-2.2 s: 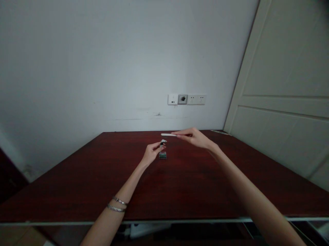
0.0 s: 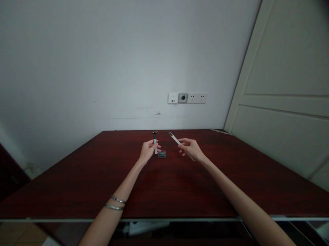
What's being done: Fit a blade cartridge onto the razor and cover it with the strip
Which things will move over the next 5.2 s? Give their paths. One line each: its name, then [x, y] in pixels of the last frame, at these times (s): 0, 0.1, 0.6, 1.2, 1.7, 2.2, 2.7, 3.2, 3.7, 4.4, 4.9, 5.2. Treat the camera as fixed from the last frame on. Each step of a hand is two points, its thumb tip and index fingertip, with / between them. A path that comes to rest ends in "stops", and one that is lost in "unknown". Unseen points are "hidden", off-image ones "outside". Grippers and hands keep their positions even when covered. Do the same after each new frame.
white toothbrush with dark bristles: [180, 145] [181, 146] [179, 149] [172, 162] stops
right hand: [178, 146]/[177, 142] [178, 147]/[177, 144] [178, 149]/[175, 148] [172, 164]/[168, 163] [172, 164]/[168, 161] [167, 142]/[165, 142] [163, 151]/[162, 153] [162, 153]/[162, 154] [162, 153]/[163, 154] [163, 154]/[162, 154] [168, 142]/[168, 143] [166, 144]/[166, 145]

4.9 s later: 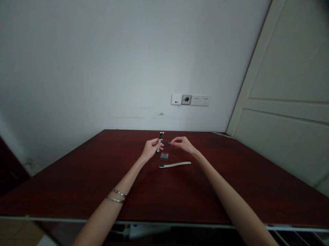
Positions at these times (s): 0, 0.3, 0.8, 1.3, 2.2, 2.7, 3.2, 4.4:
silver and black razor handle: [160, 142] [161, 142] [161, 143] [159, 141] [154, 141] [164, 148] hidden [164, 151]
dark blade cartridge with green strip: [169, 143] [167, 146] [165, 146] [164, 144] [168, 135] [167, 137] [167, 138] [166, 140]
left hand: [163, 143]/[163, 140] [165, 144]/[164, 141] [165, 145]/[164, 142] [163, 142]/[162, 139] [160, 143]/[157, 141] [169, 154]/[164, 150] unknown
right hand: [171, 143]/[171, 144] [170, 146]/[169, 146] [168, 146]/[166, 145] [169, 147]/[164, 144] [173, 135]/[171, 135] [171, 136]/[169, 136] [171, 138]/[169, 138] [171, 140]/[168, 142]

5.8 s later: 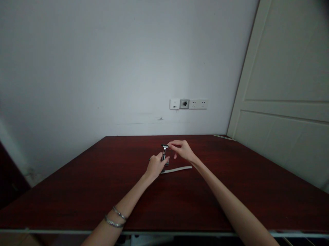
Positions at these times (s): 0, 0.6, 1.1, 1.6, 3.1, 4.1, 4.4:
silver and black razor handle: [163, 155] [159, 149] [162, 147] [165, 146] [156, 160] [158, 163] [158, 163]
dark blade cartridge with green strip: [164, 146] [162, 142] [160, 135] [164, 133] [159, 151] [161, 154] [161, 154]
left hand: [169, 158]/[166, 159] [164, 150]/[164, 147] [165, 143]/[167, 143] [163, 143]/[162, 147] [157, 159]/[156, 158] [161, 160]/[158, 162] [159, 156]/[155, 159]
right hand: [170, 146]/[167, 147] [173, 142]/[172, 146] [162, 155]/[166, 160] [164, 154]/[168, 160] [171, 155]/[172, 154] [167, 166]/[162, 156] [169, 166]/[162, 156]

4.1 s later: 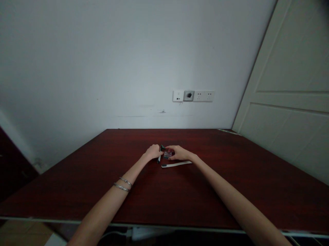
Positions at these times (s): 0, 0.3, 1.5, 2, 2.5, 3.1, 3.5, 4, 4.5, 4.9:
dark blade cartridge with green strip: hidden hidden [153, 150] [164, 147] [165, 148] [168, 152] [167, 153] stops
left hand: [163, 153]/[159, 155] [161, 149]/[157, 152] [153, 151]/[152, 152] [163, 148]/[162, 148] [164, 149]/[163, 147] [165, 158]/[167, 150] stops
right hand: [169, 160]/[164, 150] [171, 159]/[164, 150] [172, 152]/[169, 147] [167, 149]/[166, 147] [168, 149]/[166, 148] [171, 153]/[171, 153] [170, 155]/[170, 154] stops

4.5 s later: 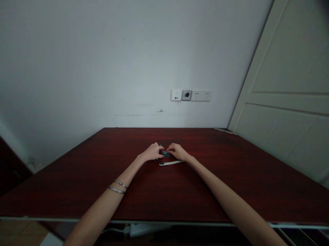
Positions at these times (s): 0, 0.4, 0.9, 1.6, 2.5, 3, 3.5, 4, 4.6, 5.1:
silver and black razor handle: [157, 154] [157, 154] [157, 154] [157, 154] [156, 150] [177, 142] [190, 146] [204, 150] stops
white toothbrush with dark bristles: [174, 162] [174, 162] [174, 162] [175, 162] [175, 163] [208, 147] [216, 152] stops
dark blade cartridge with green strip: [161, 146] [161, 146] [161, 146] [161, 146] [158, 142] [177, 136] hidden hidden [200, 143] [200, 143]
left hand: [163, 157]/[164, 150] [163, 157]/[164, 150] [164, 157]/[165, 150] [158, 151]/[154, 153] [158, 149]/[155, 151] [178, 141]/[174, 144] [205, 145]/[200, 145] [205, 148]/[200, 147] [198, 140]/[193, 142] [163, 140]/[161, 142]
right hand: [169, 151]/[166, 152] [168, 152]/[165, 153] [172, 146]/[169, 147] [178, 163]/[175, 161] [180, 164]/[179, 164] [207, 147]/[207, 148] [216, 152]/[216, 153] [213, 152]/[214, 152] [207, 144]/[207, 145] [169, 158]/[164, 147]

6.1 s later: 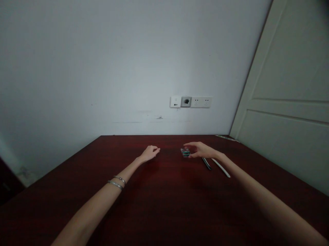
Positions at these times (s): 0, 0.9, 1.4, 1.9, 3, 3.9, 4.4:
clear plastic cartridge case: [186, 152] [220, 160] stops
left hand: [160, 149]/[159, 154] [164, 152]/[161, 157] [163, 152]/[159, 157] [165, 153]/[161, 159] [157, 159]/[156, 155] stops
right hand: [190, 157]/[183, 146] [226, 163]/[215, 150] [224, 160]/[216, 151] [218, 164]/[219, 165] [186, 155]/[182, 152] [179, 159]/[177, 156] [179, 159]/[177, 155]

